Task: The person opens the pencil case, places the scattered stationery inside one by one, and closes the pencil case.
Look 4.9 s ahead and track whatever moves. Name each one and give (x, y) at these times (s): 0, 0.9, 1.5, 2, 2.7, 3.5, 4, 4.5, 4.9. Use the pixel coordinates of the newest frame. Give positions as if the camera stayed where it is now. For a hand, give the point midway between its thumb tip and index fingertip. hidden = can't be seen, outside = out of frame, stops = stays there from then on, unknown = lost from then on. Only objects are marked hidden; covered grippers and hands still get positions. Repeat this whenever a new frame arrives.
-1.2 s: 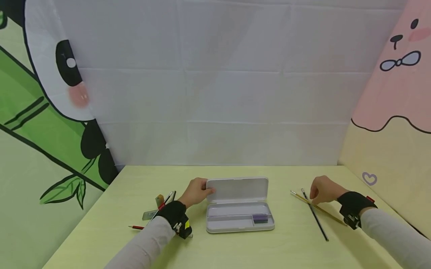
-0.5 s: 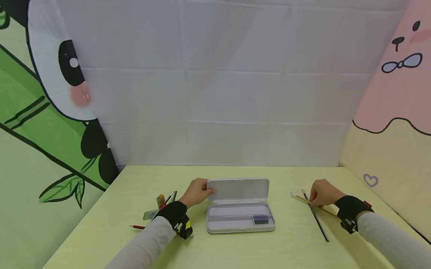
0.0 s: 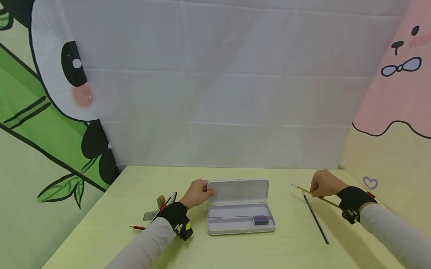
yellow pencil: (321, 198) (302, 196) (297, 200) (285, 200) (259, 200) (243, 215) (241, 220) (240, 221) (243, 215)
right hand: (305, 195) (287, 194) (282, 198) (270, 199) (248, 199) (229, 212) (226, 216) (227, 217) (250, 204)

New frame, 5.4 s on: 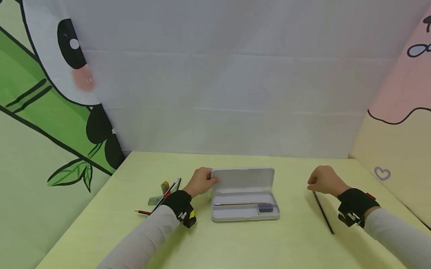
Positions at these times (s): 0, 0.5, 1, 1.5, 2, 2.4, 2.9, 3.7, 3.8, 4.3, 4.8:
black pencil: (321, 208) (321, 208) (320, 207) (316, 183) (301, 173) (276, 172) (251, 179) (245, 193) (245, 195) (244, 199) (245, 198)
right hand: (301, 186) (313, 200) (310, 199) (298, 175) (283, 168) (261, 170) (236, 177) (231, 190) (231, 191) (231, 195) (231, 196)

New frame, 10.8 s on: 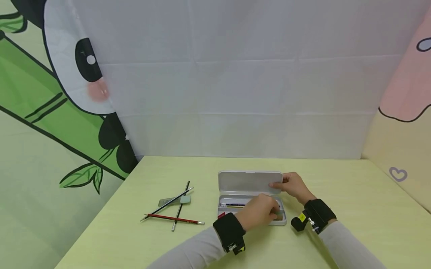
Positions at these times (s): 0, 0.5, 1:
tan eraser: (277, 217) (274, 227) (271, 227)
left hand: (269, 216) (265, 226) (263, 225)

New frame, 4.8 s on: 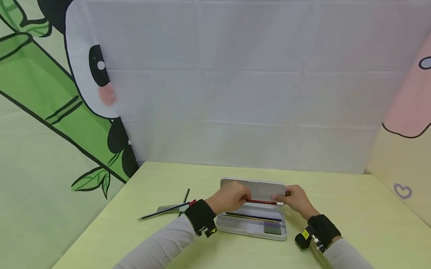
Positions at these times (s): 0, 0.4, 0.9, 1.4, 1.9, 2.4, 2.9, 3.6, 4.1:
red pencil: (253, 201) (254, 204) (254, 208) (256, 205) (251, 212) stops
dark blue pencil: (167, 209) (167, 209) (167, 209) (167, 209) (167, 209) (167, 209) (177, 203) (185, 197) (204, 198)
left hand: (243, 200) (244, 202) (244, 204) (247, 203) (237, 192) (181, 196) (173, 205) (182, 198) (199, 198)
right hand: (267, 197) (267, 194) (268, 192) (269, 189) (269, 187) (269, 186) (269, 183) (268, 190) (266, 198)

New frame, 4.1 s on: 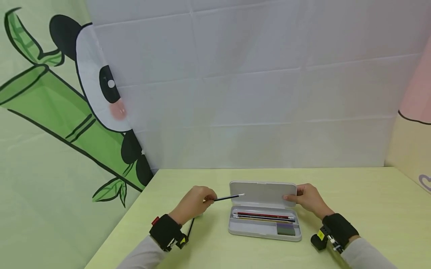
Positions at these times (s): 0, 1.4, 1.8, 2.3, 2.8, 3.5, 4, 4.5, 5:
dark blue pencil: (215, 200) (253, 208) (257, 210) (263, 218) (263, 220) (264, 210) stops
pencil lead case with mint green cap: (190, 213) (190, 213) (190, 213) (190, 213) (190, 213) (190, 213) (188, 212) (190, 210) (204, 197)
left hand: (209, 201) (244, 205) (248, 208) (251, 217) (250, 219) (194, 205) (186, 211) (192, 208) (206, 195)
right hand: (278, 198) (278, 196) (278, 196) (277, 204) (277, 206) (277, 207) (281, 194) (282, 187) (283, 187)

